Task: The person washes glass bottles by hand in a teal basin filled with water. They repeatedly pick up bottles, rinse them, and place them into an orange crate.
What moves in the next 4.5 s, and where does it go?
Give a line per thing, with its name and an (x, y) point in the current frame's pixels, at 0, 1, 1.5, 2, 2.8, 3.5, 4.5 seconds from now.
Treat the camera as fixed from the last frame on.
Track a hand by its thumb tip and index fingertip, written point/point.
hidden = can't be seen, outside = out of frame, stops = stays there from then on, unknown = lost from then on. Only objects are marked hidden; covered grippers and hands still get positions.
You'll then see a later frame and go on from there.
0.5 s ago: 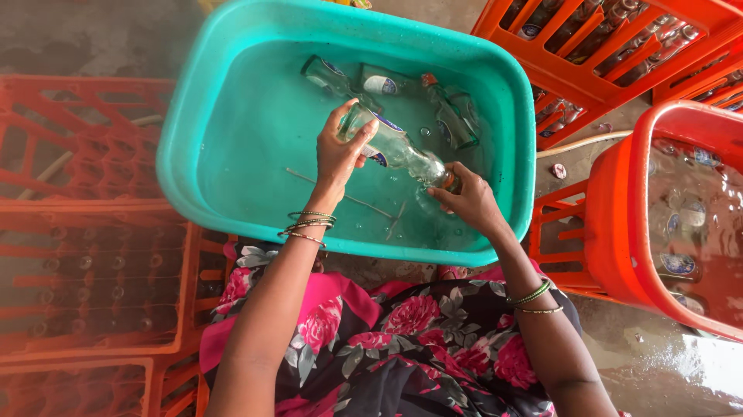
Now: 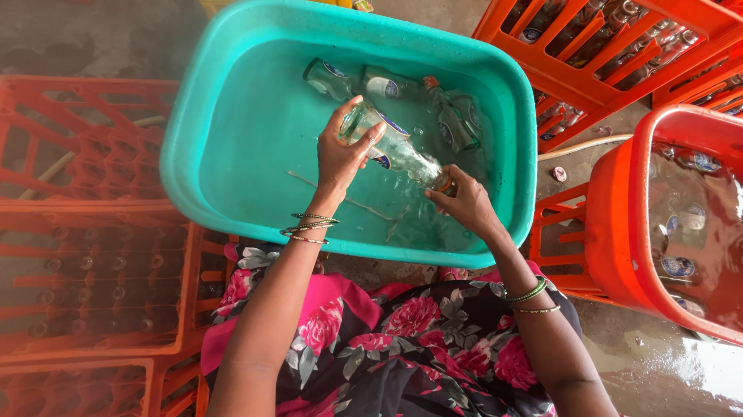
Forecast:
clear glass bottle with white and blue label: (395, 146) (393, 143) (337, 129) (335, 123) (330, 111) (327, 115) (348, 136)
left hand: (383, 126)/(363, 99) (383, 133)/(360, 91) (308, 104)/(308, 102) (294, 115)/(312, 115) (269, 97)/(321, 83) (290, 94)/(314, 83) (317, 108)/(322, 117)
right hand: (425, 194)/(437, 177) (414, 199)/(422, 190) (418, 121)/(408, 131) (355, 107)/(365, 116) (360, 96)/(361, 120) (321, 112)/(330, 82) (362, 167)/(370, 130)

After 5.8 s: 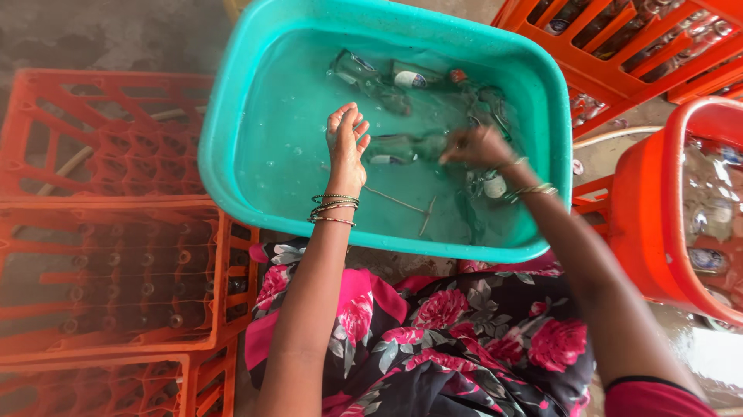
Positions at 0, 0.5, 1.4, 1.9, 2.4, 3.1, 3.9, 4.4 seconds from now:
clear glass bottle with white and blue label: (409, 148) (455, 128) (419, 152) (391, 138) (431, 133) (429, 150) (424, 151) (435, 150)
left hand: (354, 107)/(353, 107) (365, 103)/(363, 101) (334, 106)/(336, 101) (333, 101)/(328, 96) (396, 121)/(386, 116) (380, 133)/(381, 143) (410, 128)/(381, 113) (396, 131)/(383, 128)
right hand: (438, 160)/(447, 140) (459, 129)/(467, 104) (374, 162)/(378, 138) (372, 106)/(380, 88) (505, 115)/(491, 107) (487, 146)/(483, 145) (469, 190)/(471, 166) (483, 173)/(494, 142)

